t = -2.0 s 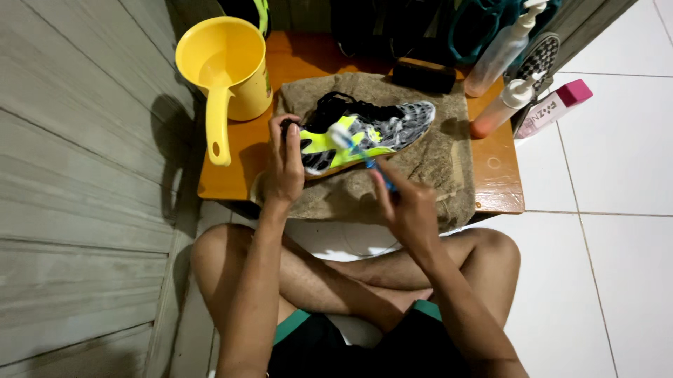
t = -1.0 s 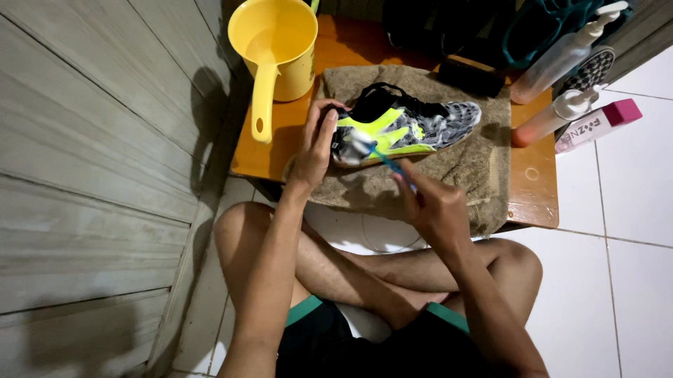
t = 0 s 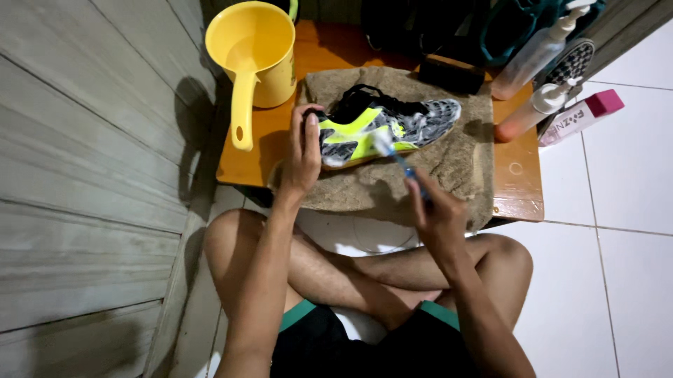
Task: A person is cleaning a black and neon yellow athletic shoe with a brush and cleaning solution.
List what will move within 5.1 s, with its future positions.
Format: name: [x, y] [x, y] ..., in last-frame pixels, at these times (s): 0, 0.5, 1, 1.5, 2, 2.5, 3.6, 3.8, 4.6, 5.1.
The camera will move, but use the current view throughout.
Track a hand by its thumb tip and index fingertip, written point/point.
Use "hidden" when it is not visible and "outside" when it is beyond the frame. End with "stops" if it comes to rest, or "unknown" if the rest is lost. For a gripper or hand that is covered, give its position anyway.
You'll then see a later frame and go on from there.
black and neon yellow athletic shoe: [383, 127] [382, 128] [382, 128] [382, 136] [385, 137] [381, 138] [370, 134] stops
blue toothbrush: [403, 165] [427, 165] [435, 169] [455, 165] [471, 151] [473, 137] [454, 167] [464, 163] [444, 169] [440, 165]
left hand: [320, 122]/[332, 114] [320, 122]/[332, 114] [317, 121]/[327, 114] [314, 127]/[324, 119] [331, 132]/[326, 116] [329, 129]/[324, 116] [313, 112]/[311, 112] [310, 115]/[308, 115] [318, 113]/[318, 110] [313, 112]/[315, 112]
right hand: [406, 187]/[406, 175] [425, 184]/[427, 173] [438, 182]/[441, 173] [462, 177]/[465, 169] [474, 162]/[476, 156] [475, 144]/[478, 141] [457, 178]/[458, 170] [464, 178]/[467, 169] [437, 185]/[440, 174] [447, 177]/[448, 165]

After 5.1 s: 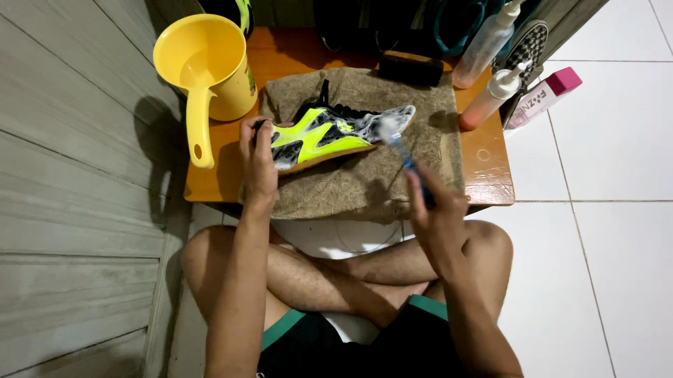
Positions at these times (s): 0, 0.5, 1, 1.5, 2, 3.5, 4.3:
blue toothbrush: [408, 162] [417, 156] [407, 163] [412, 159] [427, 151] [406, 158] [377, 158]
left hand: [274, 121]/[278, 121] [273, 124]/[277, 123] [276, 127]/[280, 124] [274, 129]/[277, 125] [270, 131]/[275, 128] [274, 138]/[277, 129] [273, 138]/[280, 129]
right hand: [415, 173]/[416, 160] [411, 176]/[410, 167] [416, 174]/[418, 165] [421, 172]/[419, 162] [423, 166]/[425, 157] [405, 175]/[405, 169] [378, 176]/[376, 165]

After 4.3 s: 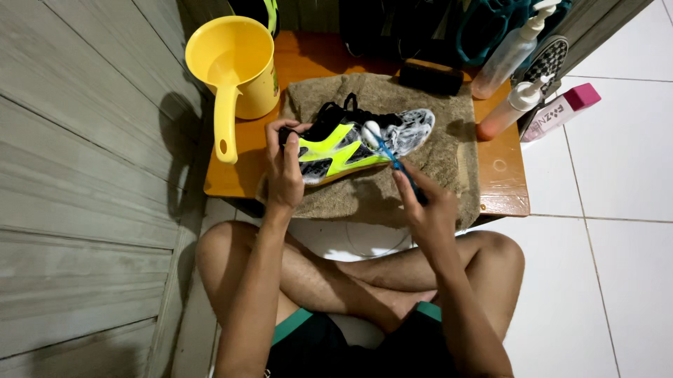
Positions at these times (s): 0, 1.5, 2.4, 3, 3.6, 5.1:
blue toothbrush: [394, 162] [328, 185] [367, 175] [366, 168] [364, 170] [367, 173]
left hand: [295, 137]/[302, 128] [282, 135]/[297, 132] stops
right hand: [394, 179]/[393, 168] [341, 201]/[336, 184] [370, 198]/[370, 183] [374, 181]/[375, 169] [372, 184]/[373, 174] [377, 187]/[375, 175]

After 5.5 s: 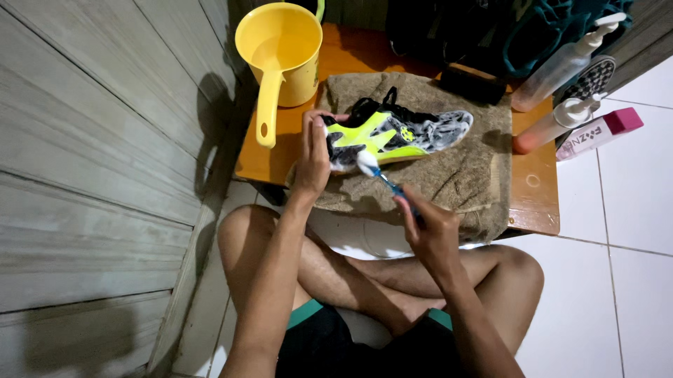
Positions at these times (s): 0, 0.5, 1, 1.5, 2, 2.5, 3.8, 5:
blue toothbrush: [391, 185] [419, 170] [432, 170] [394, 180] [422, 180] [406, 174] [436, 174] [398, 178]
right hand: [396, 202]/[395, 190] [422, 187]/[422, 174] [430, 186]/[433, 173] [399, 196]/[394, 191] [436, 189]/[417, 200] [418, 189]/[416, 179] [435, 187]/[442, 179] [396, 195]/[397, 181]

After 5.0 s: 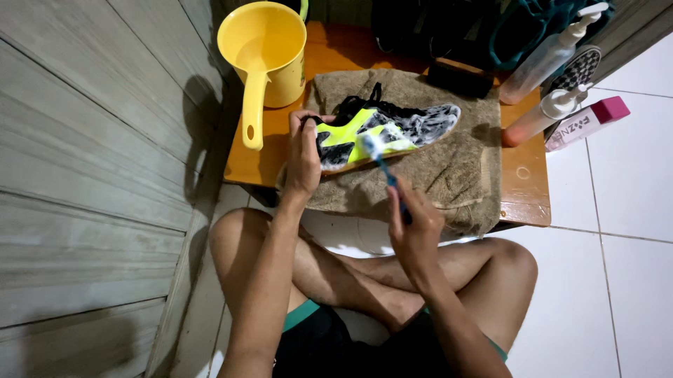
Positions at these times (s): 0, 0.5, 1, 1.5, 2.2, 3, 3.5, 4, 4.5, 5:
blue toothbrush: [388, 175] [387, 175] [400, 159] [386, 161] [405, 158] [385, 165] [345, 159] [373, 185] [387, 172] [395, 152]
right hand: [386, 193]/[387, 179] [395, 189]/[394, 175] [397, 177]/[397, 166] [384, 177]/[381, 172] [405, 171]/[401, 165] [373, 185]/[377, 174] [349, 171]/[353, 160] [375, 198]/[375, 188] [391, 180]/[393, 175] [395, 164]/[396, 160]

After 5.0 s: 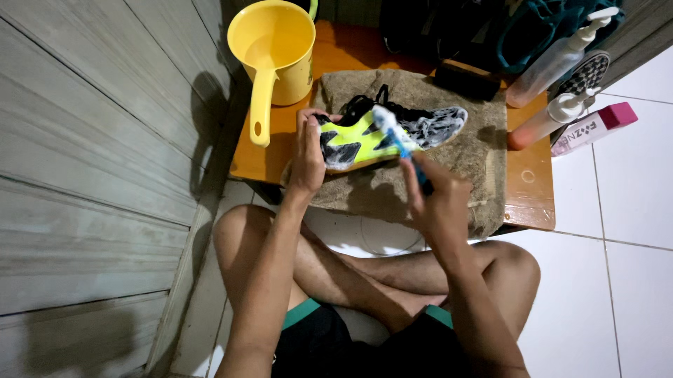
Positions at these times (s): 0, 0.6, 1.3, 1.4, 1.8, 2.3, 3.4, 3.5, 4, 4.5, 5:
blue toothbrush: [403, 151] [399, 175] [404, 178] [417, 170] [405, 174] [441, 170] [481, 144] [475, 140] [468, 152] [471, 158] [464, 166]
left hand: [312, 122]/[332, 120] [323, 121]/[332, 119] stops
right hand: [403, 163]/[403, 160] [404, 185]/[405, 182] [396, 194]/[398, 186] [411, 186]/[410, 181] [405, 188]/[407, 183] [432, 185]/[430, 180] [480, 146]/[481, 147] [472, 150]/[472, 147] [471, 162]/[470, 156] [474, 167]/[476, 163] [452, 180]/[458, 174]

